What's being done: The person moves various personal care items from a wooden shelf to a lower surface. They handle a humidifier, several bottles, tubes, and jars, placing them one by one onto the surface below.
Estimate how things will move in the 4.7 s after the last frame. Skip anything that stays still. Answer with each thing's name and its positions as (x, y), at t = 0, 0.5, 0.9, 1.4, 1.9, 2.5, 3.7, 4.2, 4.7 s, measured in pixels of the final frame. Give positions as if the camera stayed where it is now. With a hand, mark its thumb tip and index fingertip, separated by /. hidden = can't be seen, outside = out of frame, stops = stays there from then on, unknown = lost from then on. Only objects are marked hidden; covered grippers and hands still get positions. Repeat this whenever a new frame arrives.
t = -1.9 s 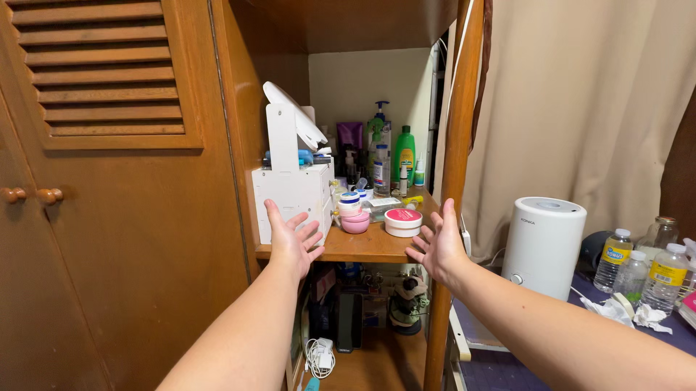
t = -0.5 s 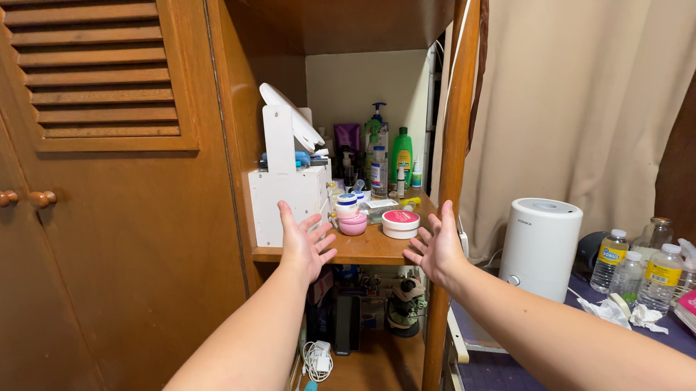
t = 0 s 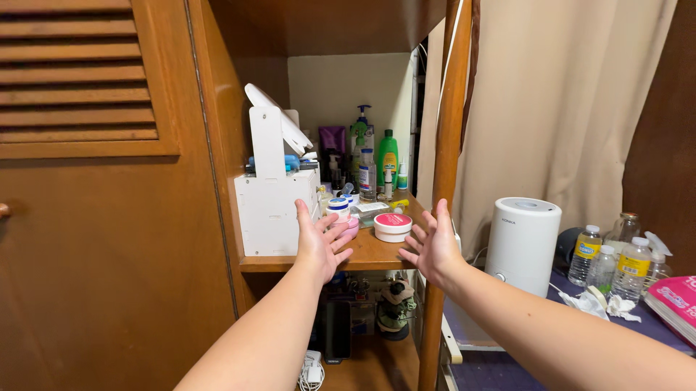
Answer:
white cream jar with pink lid: (393, 226) (393, 226) (393, 219) (390, 217) (391, 217) (407, 214) (508, 266) (485, 281) (476, 289)
left hand: (295, 202)/(335, 213) (324, 201)/(356, 215) (351, 195)/(367, 209) (357, 192)/(366, 207) (357, 196)/(370, 207) (391, 211)/(393, 204) (497, 264)/(488, 259) (475, 282)/(473, 283) (468, 293)/(465, 291)
right hand: (445, 202)/(426, 212) (406, 213)/(412, 210) (390, 229)/(414, 204) (386, 228)/(409, 205) (383, 221)/(409, 203) (421, 217)/(422, 200) (529, 260)/(518, 257) (504, 277)/(500, 278) (491, 285)/(487, 286)

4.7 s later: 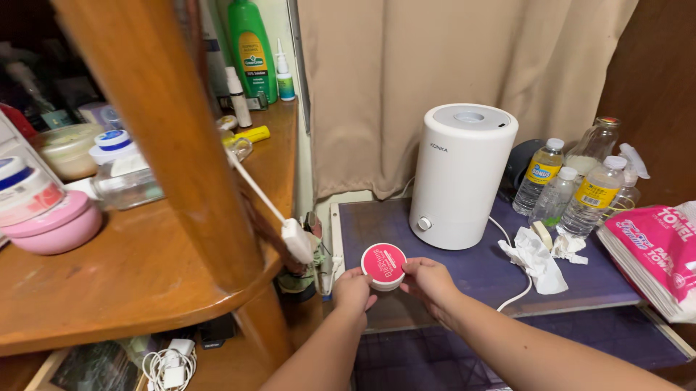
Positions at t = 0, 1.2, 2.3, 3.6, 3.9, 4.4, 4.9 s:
white humidifier: (460, 177) (460, 177) (460, 177) (460, 177) (460, 177) (474, 170) (465, 180)
white power cord with plug: (513, 299) (513, 299) (423, 202) (424, 100) (458, 88) (484, 103) (482, 109)
crumpled white tissues: (541, 256) (541, 256) (610, 246) (602, 195) (637, 148) stops
left hand: (369, 276)/(368, 269) (413, 272)/(395, 277) (421, 212)/(409, 212) (420, 109)/(414, 110) (451, 100)/(445, 97) (473, 102)/(475, 100) (491, 116)/(475, 98)
right hand: (405, 264)/(400, 264) (429, 245)/(422, 245) (575, 259)/(581, 246) (590, 218)/(595, 203) (537, 172)/(542, 166) (516, 207)/(502, 232) (506, 200)/(488, 220)

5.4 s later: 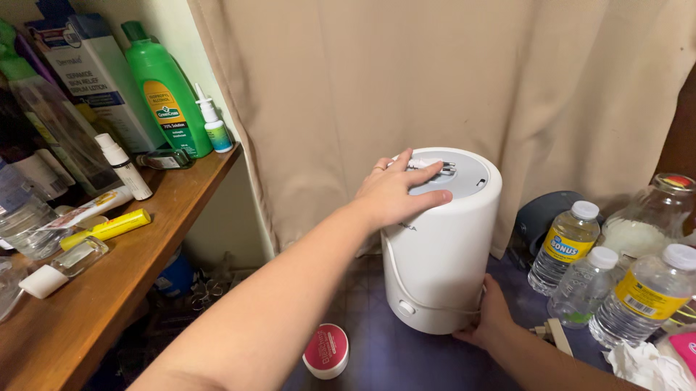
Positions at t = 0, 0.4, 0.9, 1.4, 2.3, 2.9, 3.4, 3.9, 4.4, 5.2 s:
white humidifier: (440, 244) (447, 236) (456, 225) (474, 228) (459, 250) stops
white power cord with plug: (428, 166) (436, 158) (445, 151) (475, 152) (456, 158) stops
small clear bottle with white cap: (65, 267) (65, 267) (65, 267) (65, 267) (65, 267) (65, 267) (65, 267) (65, 267) (66, 263) (276, 289)
left hand: (449, 202)/(441, 167) (463, 217)/(445, 170) (486, 213)/(461, 157) (515, 220)/(490, 155) (443, 186)/(381, 135) outside/(85, 216) outside outside outside (252, 326)/(250, 315)
right hand: (484, 274)/(472, 293) (488, 252)/(469, 265) (520, 225)/(503, 245) (517, 227)/(489, 240) (516, 140)/(523, 117) (192, 223)/(215, 179) (47, 274)/(28, 239) (49, 286)/outside (35, 286)/(20, 270) (271, 315)/(268, 297)

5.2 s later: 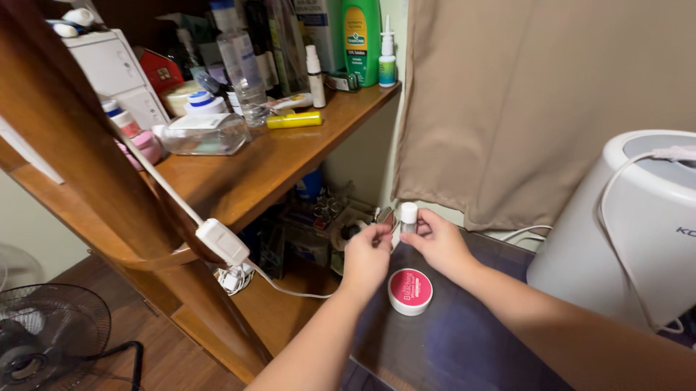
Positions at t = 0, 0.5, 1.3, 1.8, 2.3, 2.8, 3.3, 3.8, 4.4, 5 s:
small clear bottle with white cap: (409, 219) (439, 268) stops
slim yellow tube bottle: (295, 121) (295, 121) (295, 121) (291, 122) (295, 110) (356, 129) (408, 184) (456, 258) (437, 283) (438, 287)
left hand: (387, 236)/(387, 228) (401, 301)/(406, 279) (396, 302)/(406, 287) (361, 200)/(368, 193) (341, 180)/(357, 176) (354, 158)/(355, 156) (405, 193)/(404, 185) (403, 244)/(408, 238) (391, 216)/(398, 214) (348, 119)/(357, 119)
right hand: (402, 236)/(404, 221) (434, 280)/(437, 267) (415, 182)/(418, 171) (312, 126)/(315, 106) (308, 118)/(309, 105) (370, 149)/(370, 137) (410, 202)/(407, 189) (447, 273)/(451, 263) (434, 298)/(438, 286) (434, 196)/(434, 192)

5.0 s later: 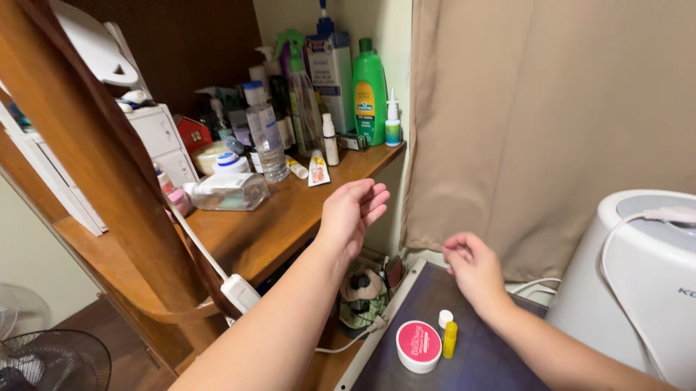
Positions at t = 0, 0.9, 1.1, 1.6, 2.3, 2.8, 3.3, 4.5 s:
white squeeze tube with orange print: (318, 169) (324, 159) (321, 164) (337, 162) (426, 228) (430, 282) (429, 304) (432, 308)
left hand: (366, 182)/(373, 181) (325, 172)/(312, 170) (319, 171)/(304, 174) (313, 148)/(311, 147) (399, 209)/(398, 206) (403, 282)/(410, 283) (395, 297)/(400, 297) (282, 178)/(285, 177)
right hand: (446, 250)/(446, 246) (375, 190)/(375, 188) (381, 190)/(381, 188) (374, 181)/(374, 165) (425, 231)/(423, 222) (430, 277)/(428, 277) (430, 303)/(432, 302) (345, 194)/(345, 187)

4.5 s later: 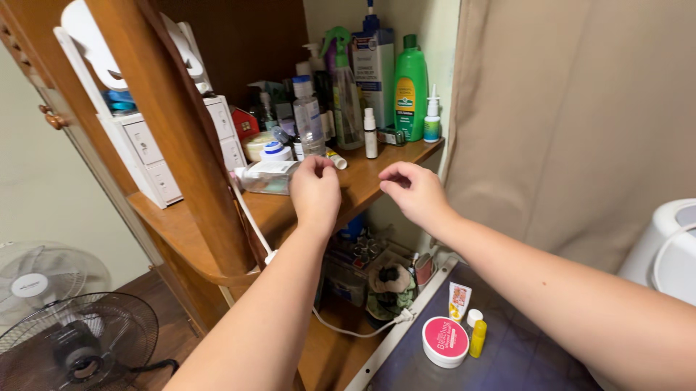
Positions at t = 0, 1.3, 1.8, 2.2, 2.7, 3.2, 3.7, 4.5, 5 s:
clear pump sanitizer bottle: (269, 177) (283, 174) (294, 168) (314, 166) (344, 168) (403, 186) (465, 222) (476, 275) (477, 278)
left hand: (327, 166)/(329, 166) (284, 171)/(278, 179) (280, 171)/(264, 180) (292, 169)/(279, 176) (339, 155)/(326, 154) (415, 177)/(389, 159) (442, 209)/(429, 199) (414, 239)/(429, 244) (404, 237)/(420, 242)
right hand: (383, 184)/(383, 178) (293, 179)/(292, 163) (300, 174)/(313, 158) (323, 180)/(337, 165) (378, 176)/(362, 181) (427, 177)/(411, 160) (468, 216)/(470, 207) (477, 280)/(483, 261) (478, 285)/(486, 258)

